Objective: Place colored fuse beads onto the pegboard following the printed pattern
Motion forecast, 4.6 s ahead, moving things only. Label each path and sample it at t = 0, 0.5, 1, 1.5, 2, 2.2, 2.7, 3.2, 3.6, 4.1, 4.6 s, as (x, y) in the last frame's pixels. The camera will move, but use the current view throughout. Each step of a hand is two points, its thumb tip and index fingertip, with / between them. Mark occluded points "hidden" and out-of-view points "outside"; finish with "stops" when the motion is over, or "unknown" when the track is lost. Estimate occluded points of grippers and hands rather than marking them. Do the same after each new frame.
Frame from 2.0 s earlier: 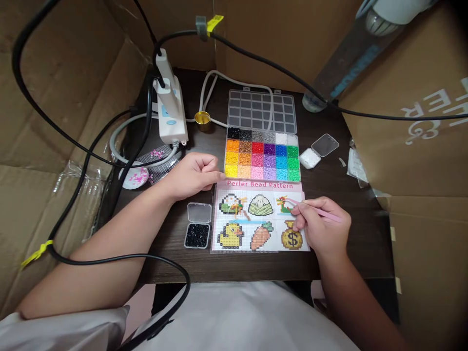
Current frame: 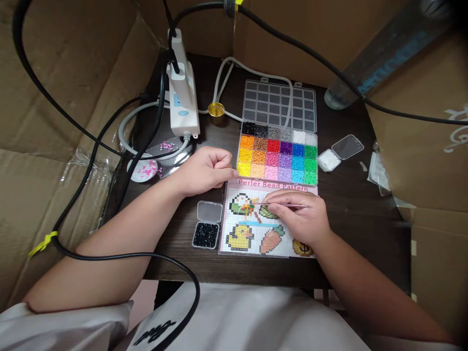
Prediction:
pink tweezers: (282, 205) (290, 200) (292, 194) (308, 180) (312, 147) (298, 148) (294, 152) (294, 153) (301, 152) (283, 191) (275, 196)
right hand: (268, 204)/(265, 208) (280, 199)/(278, 203) (282, 193)/(280, 198) (303, 177)/(298, 180) (305, 147)/(300, 147) (290, 147)/(284, 149) (285, 150)/(280, 152) (286, 149)/(281, 152) (293, 149)/(287, 150) (273, 192)/(271, 194) (265, 200)/(262, 200)

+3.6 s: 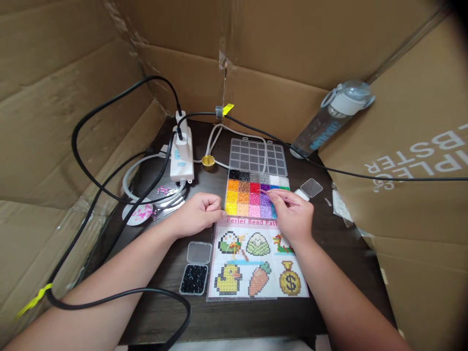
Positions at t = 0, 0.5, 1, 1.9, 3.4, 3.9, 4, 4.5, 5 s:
pink tweezers: (278, 196) (267, 230) (261, 235) (262, 236) (261, 236) (265, 233) (271, 229) (312, 196) (311, 192)
right hand: (272, 193)/(268, 194) (259, 231)/(257, 233) (253, 239)/(251, 239) (251, 241)/(249, 240) (251, 241)/(249, 240) (258, 237)/(255, 235) (265, 230)/(262, 228) (330, 193)/(312, 203) (325, 191)/(316, 189)

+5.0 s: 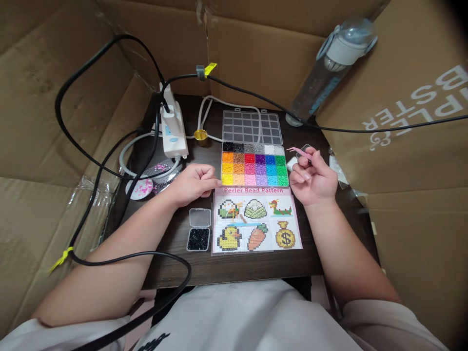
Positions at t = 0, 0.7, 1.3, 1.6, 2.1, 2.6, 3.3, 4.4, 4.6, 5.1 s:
pink tweezers: (301, 153) (295, 153) (294, 159) (295, 162) (295, 162) (293, 163) (257, 195) (256, 195) (257, 192) (260, 186)
right hand: (313, 150)/(305, 150) (303, 155)/(302, 151) (294, 158)/(294, 153) (290, 159)/(290, 155) (290, 159)/(290, 156) (286, 161)/(288, 160) (248, 201)/(245, 199) (247, 200)/(245, 199) (248, 195)/(247, 194) (252, 191)/(251, 188)

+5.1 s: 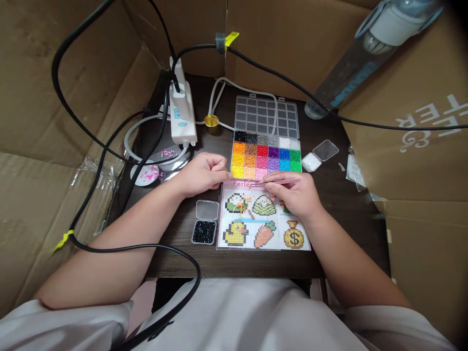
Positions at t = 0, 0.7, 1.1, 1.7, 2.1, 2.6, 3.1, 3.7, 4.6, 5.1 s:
pink tweezers: (273, 181) (277, 187) (276, 188) (268, 193) (267, 194) (267, 194) (277, 186) (307, 161) (303, 164) (298, 166)
left hand: (235, 177)/(212, 172) (235, 177)/(212, 172) (235, 177)/(211, 172) (236, 178)/(212, 172) (235, 178)/(212, 173) (235, 178)/(212, 172) (235, 177)/(212, 172) (239, 170)/(213, 173) (229, 178)/(207, 180) (228, 183)/(206, 180)
right hand: (265, 186)/(263, 183) (267, 190)/(266, 188) (267, 191)/(266, 189) (259, 197)/(257, 195) (256, 198)/(254, 197) (256, 199)/(253, 198) (268, 188)/(267, 185) (311, 160)/(309, 160) (302, 159)/(297, 158) (295, 162)/(293, 163)

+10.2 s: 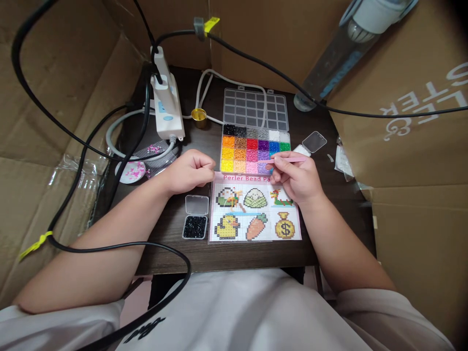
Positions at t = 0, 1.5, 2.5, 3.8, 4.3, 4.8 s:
pink tweezers: (282, 160) (256, 182) (257, 182) (255, 187) (294, 160) (293, 160)
right hand: (273, 158)/(273, 159) (246, 184)/(242, 182) (247, 183)/(245, 181) (246, 191)/(242, 190) (288, 159)/(282, 159) (288, 158)/(283, 158)

